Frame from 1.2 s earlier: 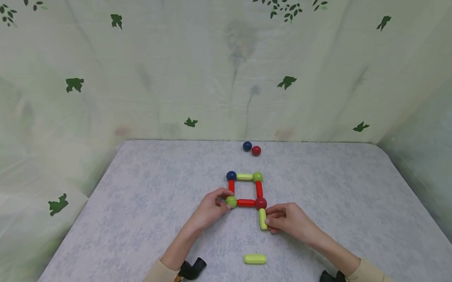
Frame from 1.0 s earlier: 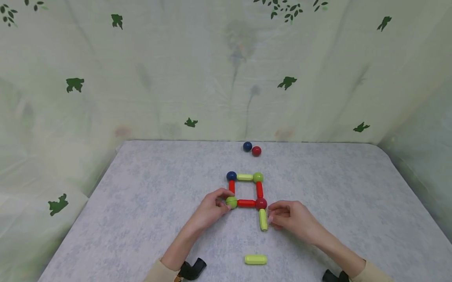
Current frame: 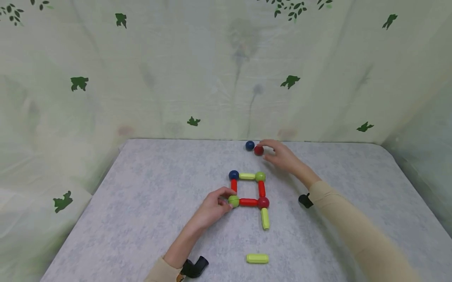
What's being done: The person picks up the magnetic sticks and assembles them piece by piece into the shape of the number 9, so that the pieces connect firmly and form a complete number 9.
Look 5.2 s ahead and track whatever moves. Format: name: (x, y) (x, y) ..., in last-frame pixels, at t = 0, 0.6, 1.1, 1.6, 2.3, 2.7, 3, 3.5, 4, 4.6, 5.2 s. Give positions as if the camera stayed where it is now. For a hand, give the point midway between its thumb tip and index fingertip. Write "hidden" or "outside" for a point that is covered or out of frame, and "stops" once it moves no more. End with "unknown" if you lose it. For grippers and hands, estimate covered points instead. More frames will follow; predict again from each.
red magnetic ball: (259, 150) (261, 150) (271, 160) (278, 177) (283, 216) (285, 232) (276, 237) (268, 235) stops
left hand: (228, 200) (228, 200) (228, 200) (228, 200) (228, 200) (228, 200) (228, 200) (229, 200) (228, 200) (249, 225) (250, 260)
right hand: (254, 152) (253, 151) (262, 161) (269, 179) (275, 218) (274, 233) (266, 240) (261, 237) stops

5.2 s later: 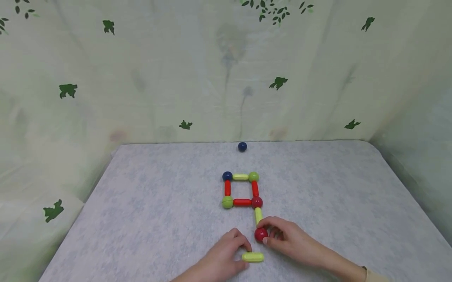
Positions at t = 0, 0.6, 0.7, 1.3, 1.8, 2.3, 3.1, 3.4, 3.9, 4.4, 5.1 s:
yellow-green magnetic stick: (253, 257) (243, 238) (243, 236) stops
dark blue magnetic ball: (242, 146) (242, 146) (242, 146) (242, 146) (242, 146) (242, 146) (243, 146) (241, 145) (229, 149) (223, 173) (224, 230)
left hand: (244, 259) (234, 240) (235, 238) (233, 226) (223, 175) (225, 154) (238, 145) (235, 145) (223, 148) (217, 172) (220, 231)

